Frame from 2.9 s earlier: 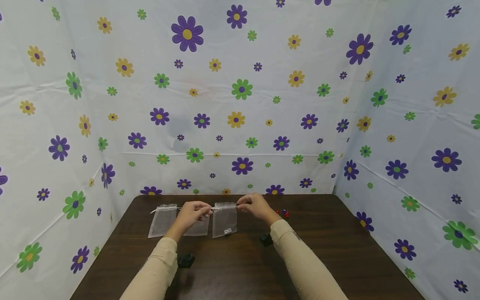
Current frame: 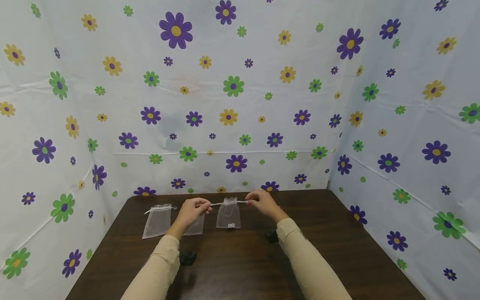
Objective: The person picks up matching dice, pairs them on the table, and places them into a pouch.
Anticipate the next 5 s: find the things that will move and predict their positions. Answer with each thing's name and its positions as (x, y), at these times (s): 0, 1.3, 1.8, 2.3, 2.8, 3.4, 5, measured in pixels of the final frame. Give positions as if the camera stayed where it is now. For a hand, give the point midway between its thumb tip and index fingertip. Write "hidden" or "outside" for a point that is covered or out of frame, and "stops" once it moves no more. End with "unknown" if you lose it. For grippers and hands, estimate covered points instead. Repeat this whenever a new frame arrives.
sheer white drawstring pouch: (195, 226) (195, 226) (195, 226) (195, 226) (190, 218) (191, 219) (186, 218)
left hand: (208, 206) (196, 209) (183, 215) (178, 222) (178, 223) (180, 225) (176, 225)
right hand: (247, 203) (234, 207) (209, 215) (203, 223) (203, 224) (204, 225) (199, 215)

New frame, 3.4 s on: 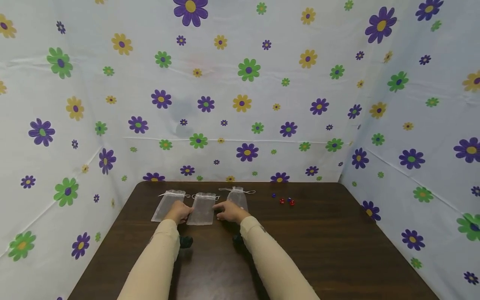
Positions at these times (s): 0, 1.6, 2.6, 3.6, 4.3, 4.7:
left hand: (190, 214) (186, 214) (190, 204) (192, 214) (190, 218) (190, 219)
right hand: (213, 215) (208, 205) (211, 201) (211, 218) stops

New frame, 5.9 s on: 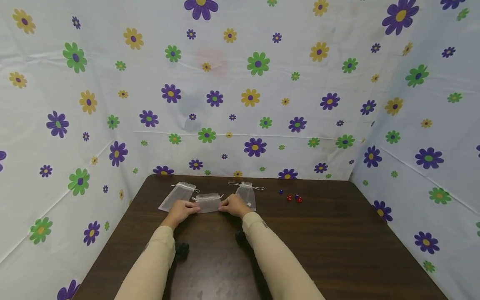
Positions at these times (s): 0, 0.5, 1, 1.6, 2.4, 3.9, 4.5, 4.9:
left hand: (198, 210) (197, 210) (198, 211) (197, 196) (202, 204) stops
right hand: (217, 211) (221, 204) (217, 208) (218, 208) (218, 208) (282, 183) (298, 199) (299, 201)

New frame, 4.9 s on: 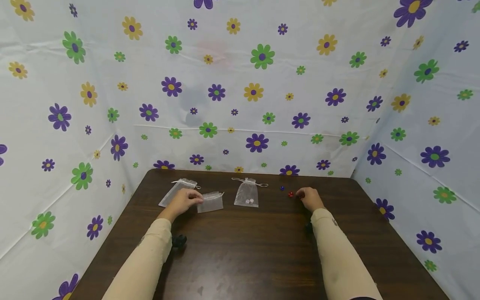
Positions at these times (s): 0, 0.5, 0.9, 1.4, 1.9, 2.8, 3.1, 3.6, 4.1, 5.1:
red die: (301, 196) (302, 196) (302, 197) (289, 190) (274, 197) stops
red die: (291, 194) (291, 194) (291, 194) (291, 194) (291, 194) (291, 194) (291, 194) (291, 194) (290, 196) (277, 197)
right hand: (301, 198) (300, 199) (300, 199) (287, 193) (273, 199) (282, 189) (289, 188) (290, 194) (288, 197) (275, 199)

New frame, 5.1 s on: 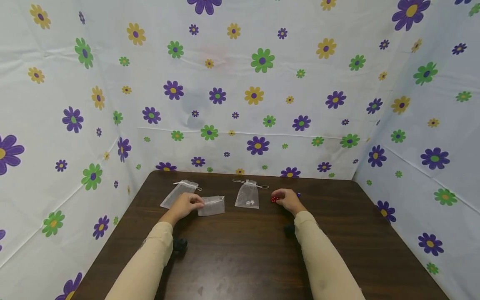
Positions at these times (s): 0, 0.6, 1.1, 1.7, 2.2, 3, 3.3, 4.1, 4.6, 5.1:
red die: (277, 198) (278, 197) (272, 198) (269, 196) (266, 191) (254, 181) (248, 178) (237, 173) (232, 174) (227, 175)
right hand: (275, 201) (274, 201) (271, 200) (271, 201) (268, 194) (254, 183) (247, 182) (236, 178) (231, 178) (224, 179)

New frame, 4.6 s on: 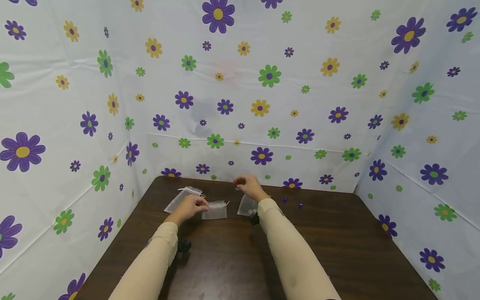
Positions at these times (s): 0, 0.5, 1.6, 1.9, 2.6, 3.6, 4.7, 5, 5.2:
red die: (236, 182) (232, 183) (217, 186) (215, 189) (219, 215) stops
right hand: (235, 185) (229, 186) (216, 191) (214, 194) (218, 191) (253, 195) (275, 209) stops

